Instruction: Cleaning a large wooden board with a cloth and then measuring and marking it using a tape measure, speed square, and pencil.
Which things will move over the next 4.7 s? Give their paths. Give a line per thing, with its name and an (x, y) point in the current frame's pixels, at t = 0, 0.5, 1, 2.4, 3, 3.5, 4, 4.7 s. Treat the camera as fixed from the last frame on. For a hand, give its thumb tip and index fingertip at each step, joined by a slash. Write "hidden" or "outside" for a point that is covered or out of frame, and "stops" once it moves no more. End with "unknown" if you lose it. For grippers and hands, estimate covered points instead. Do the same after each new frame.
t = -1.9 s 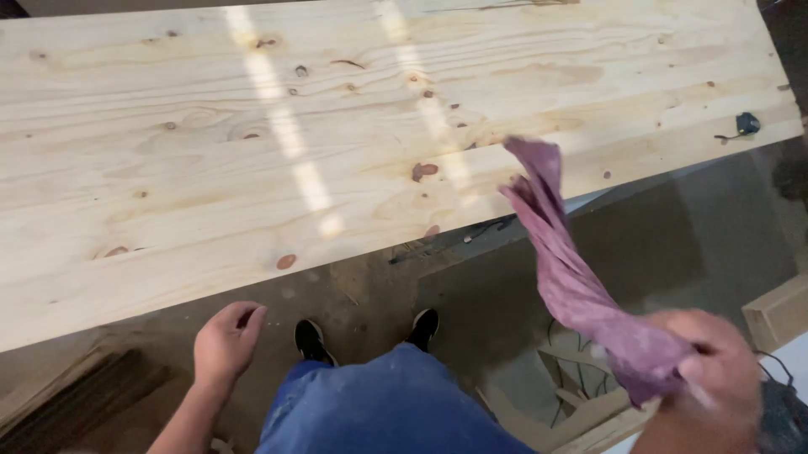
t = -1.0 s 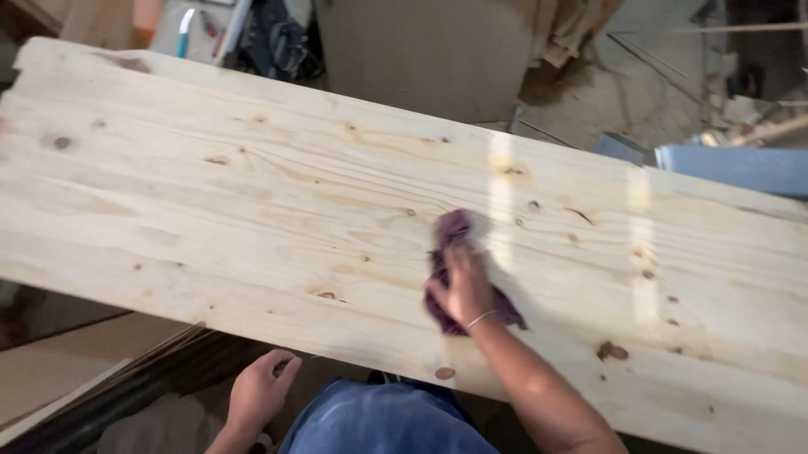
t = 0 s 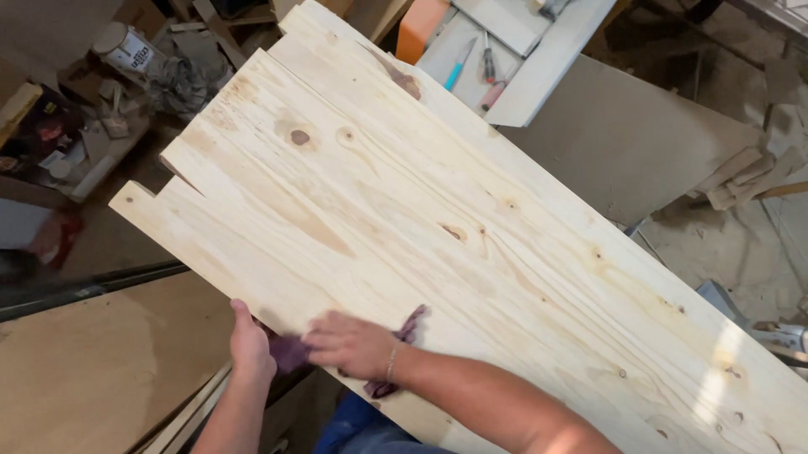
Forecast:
purple cloth: (341, 353) (301, 172) (332, 76) (391, 315) (613, 279) (732, 364) outside (567, 434)
left hand: (233, 299)/(258, 307) (230, 327)/(281, 316) (237, 331)/(268, 323) (290, 300)/(270, 278) (388, 303)/(351, 259) (448, 324)/(410, 281) (538, 350)/(495, 305) (548, 357)/(511, 313)
right hand: (327, 353)/(309, 359) (276, 221)/(282, 170) (329, 95)/(318, 88) (388, 335)/(393, 344) (569, 300)/(595, 286) (717, 385)/(734, 373) outside (574, 439)/(563, 421)

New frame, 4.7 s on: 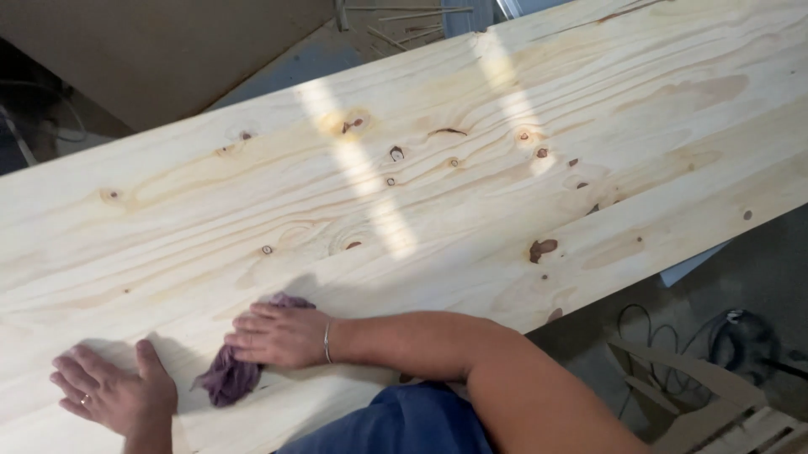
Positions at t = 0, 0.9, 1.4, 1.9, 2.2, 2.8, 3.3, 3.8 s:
purple cloth: (246, 359) (361, 311) (384, 321) (634, 221) (481, 201) (710, 66) (501, 300) (640, 320)
left hand: (143, 340)/(71, 349) (150, 344)/(79, 354) (132, 334)/(122, 365) (301, 347)/(236, 328) (403, 241)/(348, 219) (425, 201)/(366, 184) (422, 211)/(369, 187) (472, 301)/(439, 266)
right hand: (256, 355)/(234, 353) (376, 319)/(366, 304) (397, 351)/(387, 356) (627, 241)/(635, 235) (479, 221)/(469, 210) (707, 90)/(717, 63) (518, 303)/(507, 301) (654, 312)/(654, 303)

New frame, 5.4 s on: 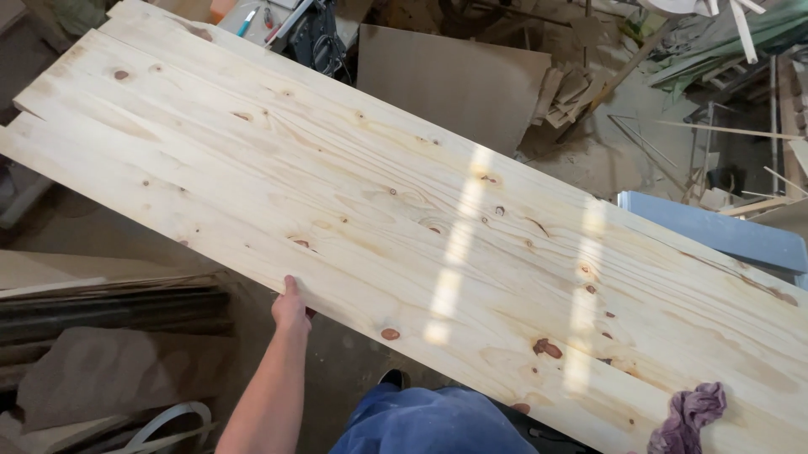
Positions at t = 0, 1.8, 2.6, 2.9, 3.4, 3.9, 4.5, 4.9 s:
black and yellow tape measure: outside outside (776, 442) (584, 426) (417, 425) (335, 328) (273, 233) (275, 214)
left hand: (287, 278)/(291, 290) (688, 410)/(668, 363) (625, 436)/(604, 453) (609, 447)/(588, 413) (419, 437)/(417, 411) (337, 335)/(342, 333) (264, 218)/(275, 215) (151, 75)/(137, 68)

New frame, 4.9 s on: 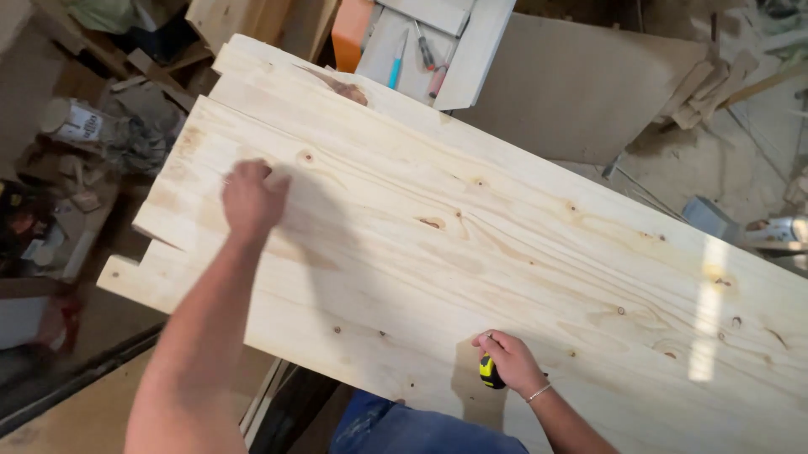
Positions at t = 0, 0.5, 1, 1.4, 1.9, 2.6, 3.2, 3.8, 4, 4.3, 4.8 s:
black and yellow tape measure: (491, 372) (489, 367) (485, 364) (484, 363) (489, 361) (488, 368) (498, 406) outside outside outside outside
left hand: (288, 179)/(265, 168) (232, 90)/(211, 105) (229, 90)/(205, 102) (227, 90)/(196, 87) (416, 130)/(388, 96) (344, 243)/(321, 201) (298, 334)/(256, 305) (489, 451)/(486, 418) outside/(536, 440) outside/(549, 453) (433, 314)/(432, 324)
right hand: (484, 337)/(474, 347) (480, 331)/(471, 346) (477, 330)/(469, 343) (476, 328)/(468, 342) (482, 326)/(474, 340) (482, 332)/(475, 340) (499, 370)/(488, 370) (526, 448)/(511, 430) outside/(530, 430) outside/(544, 446) (507, 420)/(501, 415)

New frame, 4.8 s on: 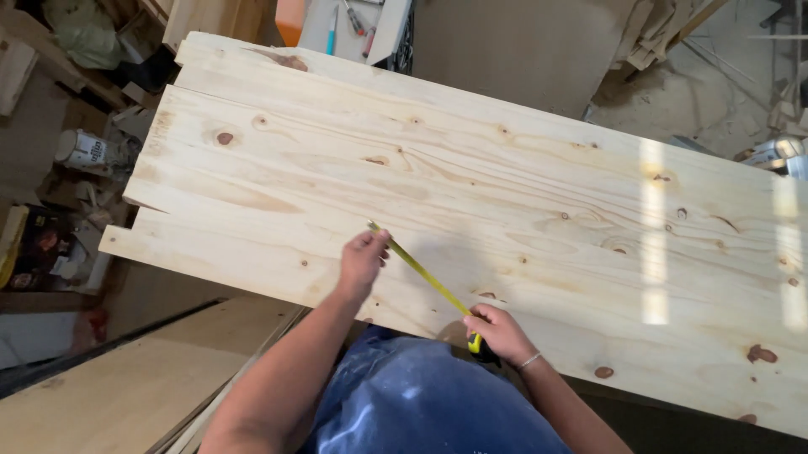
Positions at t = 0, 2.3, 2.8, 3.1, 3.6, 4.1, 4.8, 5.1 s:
black and yellow tape measure: (480, 346) (732, 260) (739, 265) (747, 261) (749, 259) (770, 269) (766, 380) (761, 448)
right hand: (466, 318)/(463, 318) (723, 235)/(735, 246) (719, 239)/(734, 248) (726, 238)/(739, 245) (727, 234)/(740, 244) (748, 245)/(761, 260) (741, 348)/(731, 352) (741, 407)/(725, 410)

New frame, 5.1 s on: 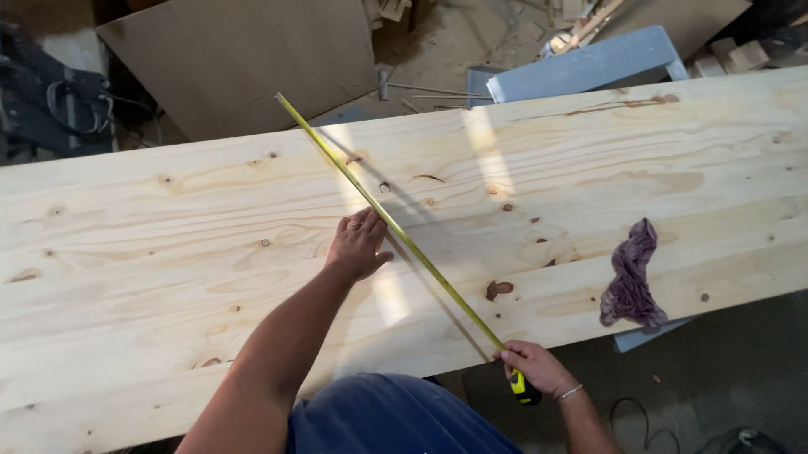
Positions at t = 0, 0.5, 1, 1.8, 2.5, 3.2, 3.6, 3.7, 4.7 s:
black and yellow tape measure: (523, 387) (428, 406) (397, 321) (390, 330) (400, 419) (402, 418) (401, 409) (399, 410) (409, 368)
left hand: (392, 255)/(383, 222) (387, 255)/(387, 218) (383, 262)/(383, 222) (369, 246)/(378, 224) (383, 270)/(378, 221) (380, 349)/(394, 305) (395, 391)/(412, 366) (407, 388)/(414, 371) (423, 405)/(421, 352)
right hand: (501, 354)/(493, 361) (431, 367)/(421, 378) (393, 289)/(387, 301) (385, 298)/(385, 305) (404, 389)/(398, 399) (408, 383)/(402, 390) (409, 380)/(401, 389) (410, 380)/(400, 389) (416, 361)/(398, 383)

